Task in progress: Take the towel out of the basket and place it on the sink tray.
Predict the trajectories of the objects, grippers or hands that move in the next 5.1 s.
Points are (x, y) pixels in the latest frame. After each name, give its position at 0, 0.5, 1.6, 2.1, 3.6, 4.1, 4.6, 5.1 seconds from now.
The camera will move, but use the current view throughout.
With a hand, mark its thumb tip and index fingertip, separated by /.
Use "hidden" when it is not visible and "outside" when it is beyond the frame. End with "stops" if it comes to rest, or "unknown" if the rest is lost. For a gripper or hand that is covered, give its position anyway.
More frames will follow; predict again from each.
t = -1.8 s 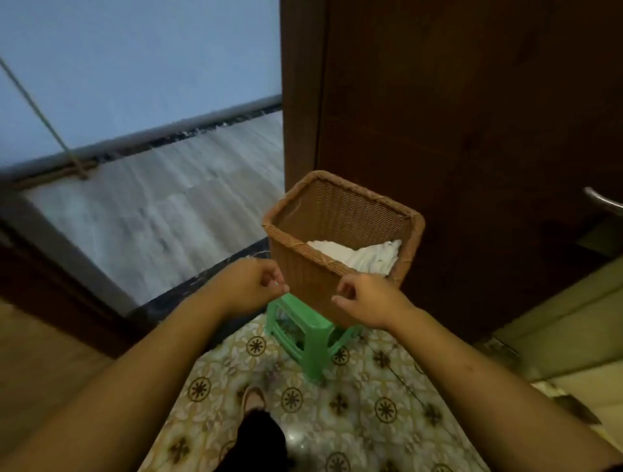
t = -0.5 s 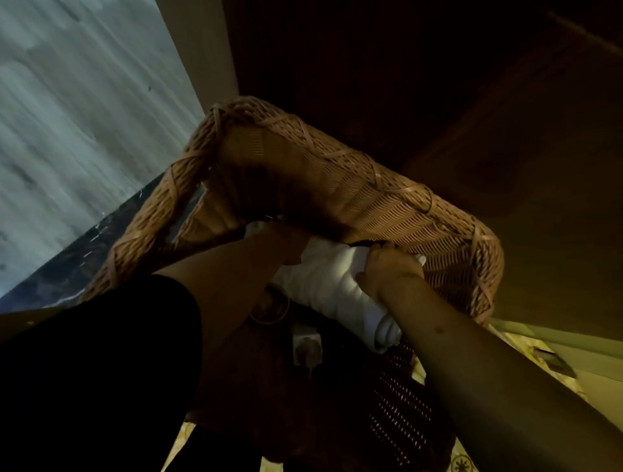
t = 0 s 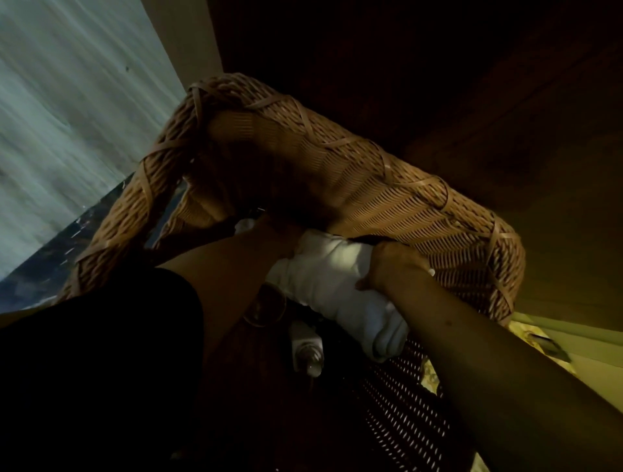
white folded towel: (333, 284) (336, 260) hidden hidden hidden hidden hidden hidden
right hand: (353, 289)/(382, 249) (371, 265)/(389, 240) unknown

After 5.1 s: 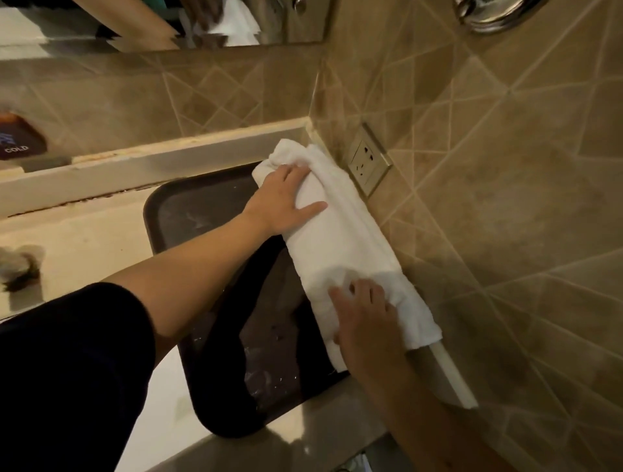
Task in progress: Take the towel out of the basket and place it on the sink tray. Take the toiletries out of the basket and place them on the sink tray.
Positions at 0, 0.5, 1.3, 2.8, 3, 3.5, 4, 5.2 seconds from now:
left hand: (323, 202)/(306, 170) (309, 224)/(300, 194) outside unknown
right hand: (335, 332)/(337, 294) (334, 327)/(333, 290) outside unknown

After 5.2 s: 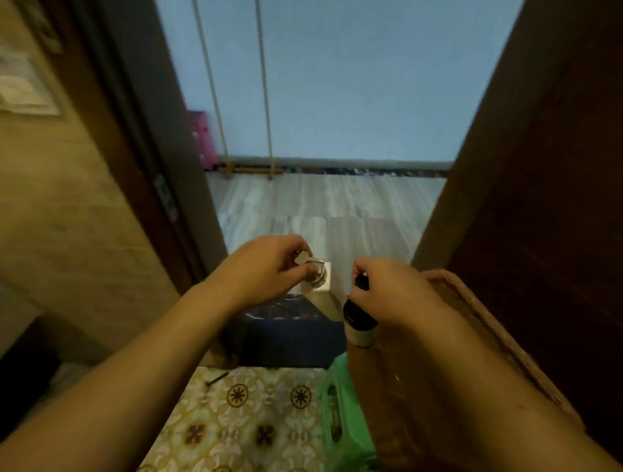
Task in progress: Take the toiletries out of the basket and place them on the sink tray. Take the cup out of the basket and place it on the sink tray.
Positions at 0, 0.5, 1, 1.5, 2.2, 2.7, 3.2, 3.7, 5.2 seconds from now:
white pump bottle: (322, 290) outside outside outside outside outside outside outside outside
dark pump bottle with white label: (360, 316) (38, 355) outside outside outside outside outside outside outside
left hand: (316, 267)/(313, 258) outside outside outside outside outside outside outside (184, 384)/(188, 371)
right hand: (350, 289)/(352, 285) outside outside outside outside outside outside outside (209, 438)/(234, 435)

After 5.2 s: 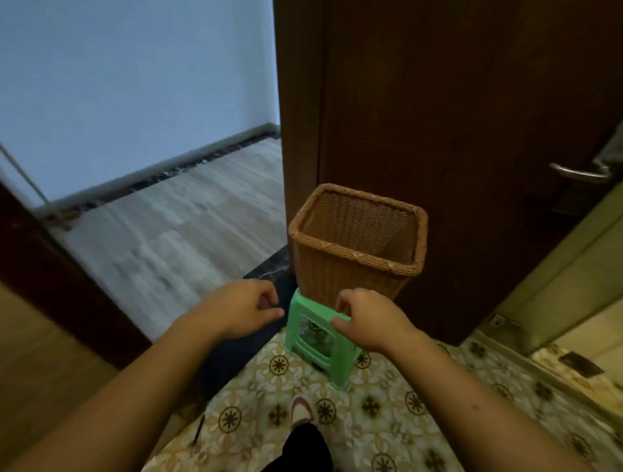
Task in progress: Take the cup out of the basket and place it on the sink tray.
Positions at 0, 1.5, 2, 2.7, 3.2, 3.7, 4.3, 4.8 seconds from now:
clear plastic cup with white packet: hidden hidden hidden (343, 211) (283, 217) (101, 428) outside hidden
empty clear plastic cup: hidden (341, 270) (352, 246) (370, 207) (322, 189) (171, 343) outside outside
right hand: (328, 319)/(336, 310) (353, 264)/(353, 266) unknown

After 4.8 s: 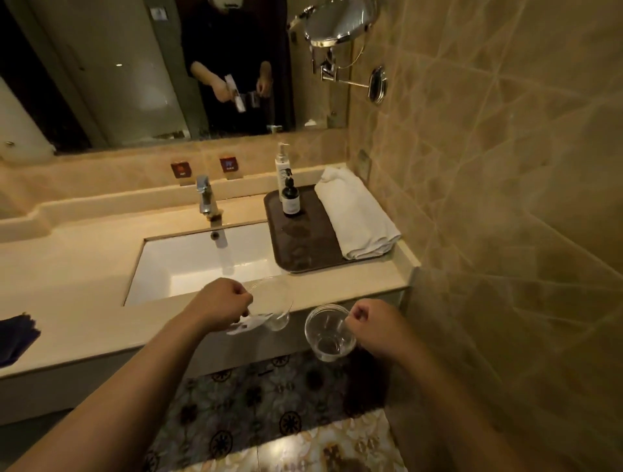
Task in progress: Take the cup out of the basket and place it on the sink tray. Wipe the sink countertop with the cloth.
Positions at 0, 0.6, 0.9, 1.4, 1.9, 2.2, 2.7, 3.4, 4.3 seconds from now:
clear plastic cup with white packet: (269, 303) (287, 228) (291, 213) (292, 215) (294, 215) (296, 216) (296, 216) (296, 216) hidden
empty clear plastic cup: (331, 333) (315, 253) (303, 233) (295, 233) (297, 232) (298, 232) (298, 232) (298, 232) hidden
dark navy cloth: (17, 339) (17, 339) (17, 339) (17, 339) (17, 339) (17, 339) (17, 339) (17, 339) outside
left hand: (249, 298)/(250, 309) (274, 226)/(274, 235) (282, 213)/(280, 221) (282, 217)/(282, 222) (282, 214)/(282, 222) (271, 220)/(268, 228) (235, 249)/(231, 256) (22, 382)/(16, 389) outside
right hand: (346, 321)/(352, 328) (328, 246)/(330, 252) (315, 228)/(315, 231) (306, 229)/(308, 234) (307, 228)/(308, 232) (309, 221)/(312, 223) (282, 236)/(290, 239) (95, 347)/(108, 342) outside

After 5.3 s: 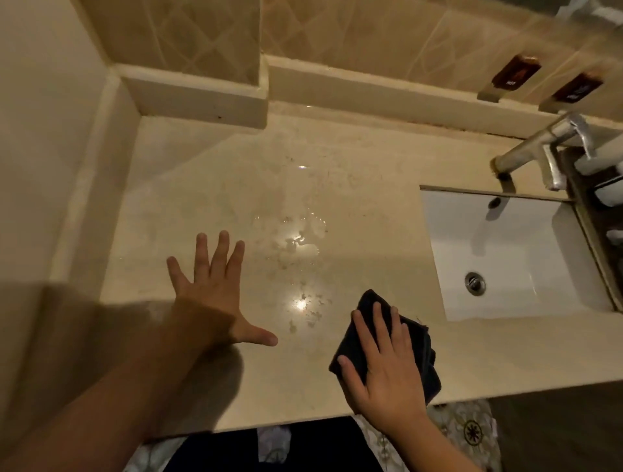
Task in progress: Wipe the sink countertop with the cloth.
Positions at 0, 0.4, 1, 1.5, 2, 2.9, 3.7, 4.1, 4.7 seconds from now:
dark navy cloth: (386, 350) (332, 324) (318, 264) (413, 282) (274, 244) (397, 255) (311, 175) (393, 233) (259, 200)
left hand: (279, 332)/(230, 234) (263, 355)/(235, 237) (277, 324)/(240, 220) (272, 318)/(243, 220) (255, 314)/(218, 203) (271, 303)/(216, 205) (270, 301)/(211, 201) (273, 287)/(214, 200) (267, 280)/(202, 193)
right hand: (342, 354)/(357, 311) (286, 341)/(293, 294) (281, 269)/(278, 239) (386, 266)/(393, 242) (236, 258)/(224, 229) (364, 240)/(373, 216) (277, 173)/(273, 150) (362, 219)/(365, 197) (220, 211)/(211, 184)

